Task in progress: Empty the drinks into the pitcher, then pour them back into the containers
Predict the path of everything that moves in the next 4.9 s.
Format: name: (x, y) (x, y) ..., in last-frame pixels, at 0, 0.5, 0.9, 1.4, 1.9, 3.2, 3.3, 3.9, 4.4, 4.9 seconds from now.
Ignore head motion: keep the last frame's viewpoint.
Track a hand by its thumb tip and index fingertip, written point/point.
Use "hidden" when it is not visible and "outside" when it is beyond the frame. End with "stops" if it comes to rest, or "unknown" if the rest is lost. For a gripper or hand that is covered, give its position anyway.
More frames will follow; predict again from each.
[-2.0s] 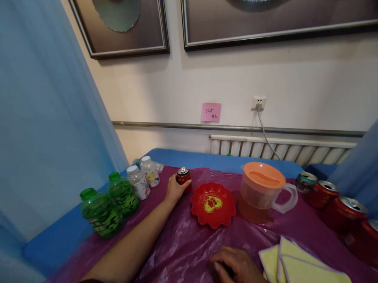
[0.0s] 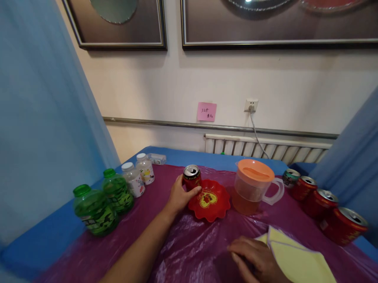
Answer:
red drink can with black top band: (191, 178) (195, 183) (197, 187) (199, 188) (201, 190) (205, 195) stops
clear pitcher with orange lid: (252, 187) (252, 187) (250, 187) (246, 187) (249, 182) (235, 186) stops
left hand: (199, 187)/(191, 175) (198, 190)/(194, 177) (201, 196)/(195, 181) (202, 197)/(196, 182) (205, 201)/(199, 185) (209, 207)/(204, 192) stops
right hand: (235, 256)/(226, 255) (288, 191)/(291, 185) (277, 179)/(274, 190) (266, 168)/(274, 180) (263, 152)/(278, 166) (237, 155)/(256, 164) (236, 156)/(256, 164) (234, 157)/(254, 166) stops

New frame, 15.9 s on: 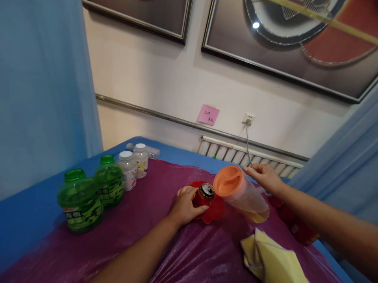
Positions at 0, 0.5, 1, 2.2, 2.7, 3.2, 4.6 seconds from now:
red drink can with black top band: (204, 197) (203, 194) (202, 195) (211, 198) (317, 244) (328, 246) (326, 252)
clear pitcher with orange lid: (241, 194) (241, 190) hidden (249, 192) stops
left hand: (207, 208)/(203, 193) (206, 205)/(201, 189) (205, 205)/(201, 189) (205, 205)/(205, 188) (204, 192)/(201, 184) (203, 189)/(199, 183) (189, 172)/(183, 167)
right hand: (243, 168)/(258, 178) (261, 172)/(265, 185) unknown

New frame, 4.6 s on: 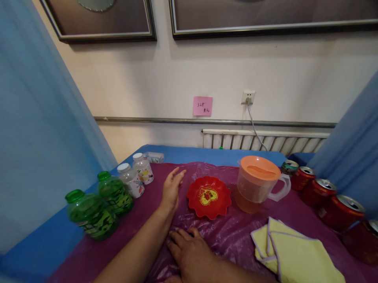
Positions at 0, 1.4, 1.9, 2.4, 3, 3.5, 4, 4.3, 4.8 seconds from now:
clear bottle with white and green label: (154, 157) (149, 155) (155, 151) (186, 150) (187, 184) (212, 215) (212, 200) (212, 190) (201, 184)
white bottle cap: hidden hidden hidden (202, 136) (209, 162) (238, 180) (226, 177) (227, 167) (225, 187)
left hand: (183, 173)/(179, 168) (172, 155)/(168, 152) (168, 153)/(168, 153) (179, 155)/(179, 153) (175, 197)/(169, 190) (202, 251)/(191, 216) (217, 216)/(208, 184) (217, 201)/(208, 176) (198, 190)/(199, 178)

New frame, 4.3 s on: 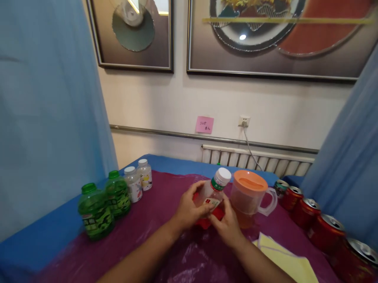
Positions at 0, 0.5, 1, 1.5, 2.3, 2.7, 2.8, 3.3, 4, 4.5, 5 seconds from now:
clear bottle with white and green label: (209, 197) (199, 191) (199, 192) stops
white bottle cap: (223, 176) (221, 196) (223, 203) (222, 203) (221, 203) (222, 203) (223, 203) (220, 202) (221, 201) (222, 201) (226, 203)
left hand: (213, 205)/(206, 183) (196, 197)/(198, 185) (195, 199)/(202, 187) stops
right hand: (208, 213)/(215, 192) (221, 208)/(226, 196) (220, 207)/(223, 199) (221, 207)/(221, 199) (220, 209)/(221, 196) (220, 208)/(224, 197) (221, 206)/(224, 201) (220, 209)/(222, 198) (221, 208)/(225, 193) (221, 209)/(225, 195) (223, 207)/(227, 197)

